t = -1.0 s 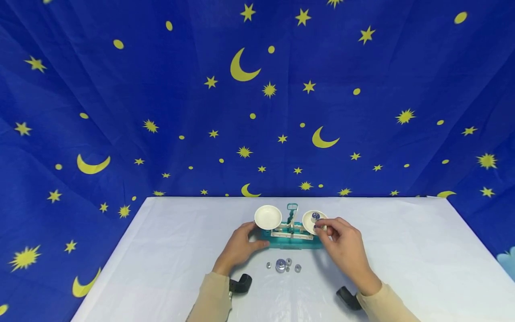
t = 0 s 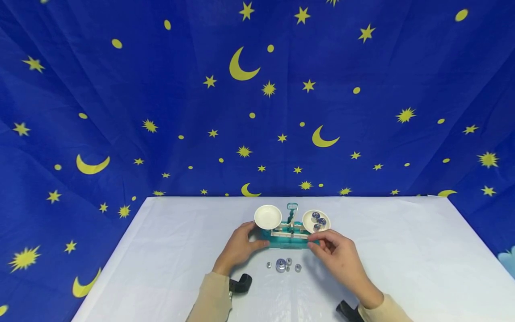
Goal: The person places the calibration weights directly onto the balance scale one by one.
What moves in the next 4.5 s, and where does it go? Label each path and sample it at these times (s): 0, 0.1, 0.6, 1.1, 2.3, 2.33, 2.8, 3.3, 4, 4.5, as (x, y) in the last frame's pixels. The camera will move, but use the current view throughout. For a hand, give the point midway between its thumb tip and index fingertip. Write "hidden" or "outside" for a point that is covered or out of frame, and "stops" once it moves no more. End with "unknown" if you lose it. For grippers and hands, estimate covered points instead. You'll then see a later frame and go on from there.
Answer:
right hand: (308, 244) (307, 245) (304, 250) (300, 255) (294, 264) (294, 264) stops

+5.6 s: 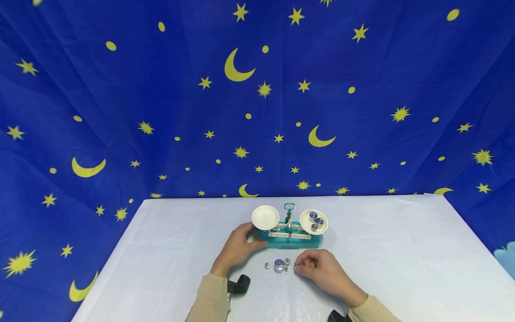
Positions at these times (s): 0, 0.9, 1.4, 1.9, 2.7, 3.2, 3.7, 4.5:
small silver calibration weight: (296, 267) (297, 265) (298, 263) (299, 260) (301, 253) (302, 248) (306, 238) (306, 225)
right hand: (293, 267) (294, 266) (296, 264) (297, 261) (299, 255) (301, 251) (305, 240) (304, 226)

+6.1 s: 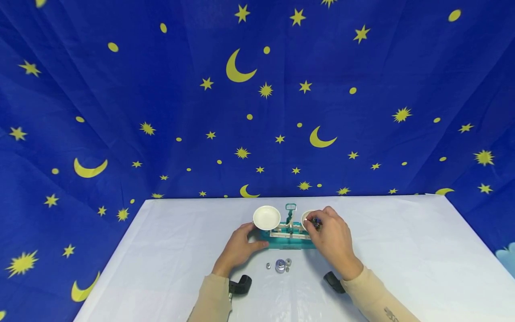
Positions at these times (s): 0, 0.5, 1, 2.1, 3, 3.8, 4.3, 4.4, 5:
right hand: (305, 222) (307, 223) (307, 222) (298, 235) (283, 253) (277, 261) (276, 264) stops

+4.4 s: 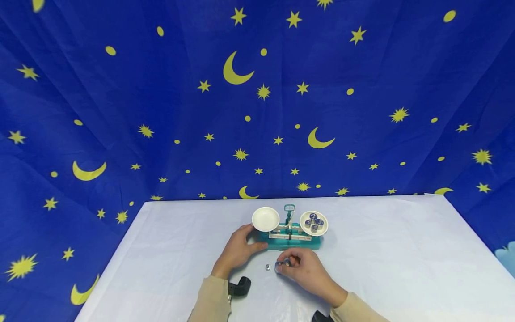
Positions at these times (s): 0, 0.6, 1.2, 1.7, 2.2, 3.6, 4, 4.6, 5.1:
large silver calibration weight: (278, 267) (279, 267) (279, 267) (278, 267) (279, 265) (276, 254) (275, 249) (271, 241) (266, 232)
right hand: (275, 266) (275, 266) (275, 266) (275, 266) (275, 265) (274, 255) (272, 250) (269, 242) (263, 234)

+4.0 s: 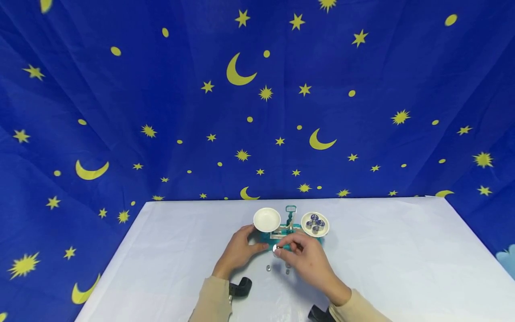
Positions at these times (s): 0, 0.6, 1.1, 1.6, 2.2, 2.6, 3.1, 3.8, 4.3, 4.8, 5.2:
large silver calibration weight: (276, 250) (273, 241) (267, 232) (263, 226) (260, 221) stops
right hand: (274, 251) (270, 242) (265, 234) (260, 227) (256, 221) (256, 218) (256, 217) (257, 215) (258, 216) (260, 220) (265, 226)

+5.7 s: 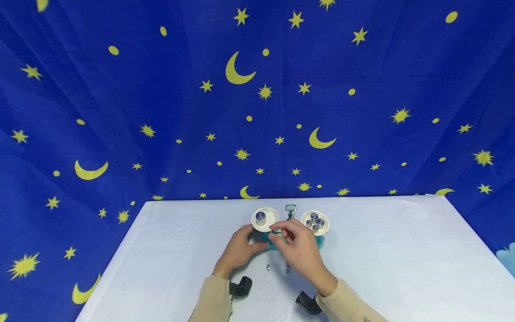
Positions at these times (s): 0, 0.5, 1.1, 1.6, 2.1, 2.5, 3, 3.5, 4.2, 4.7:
right hand: (268, 234) (269, 243) (276, 249) (282, 254) (283, 258) (284, 261) stops

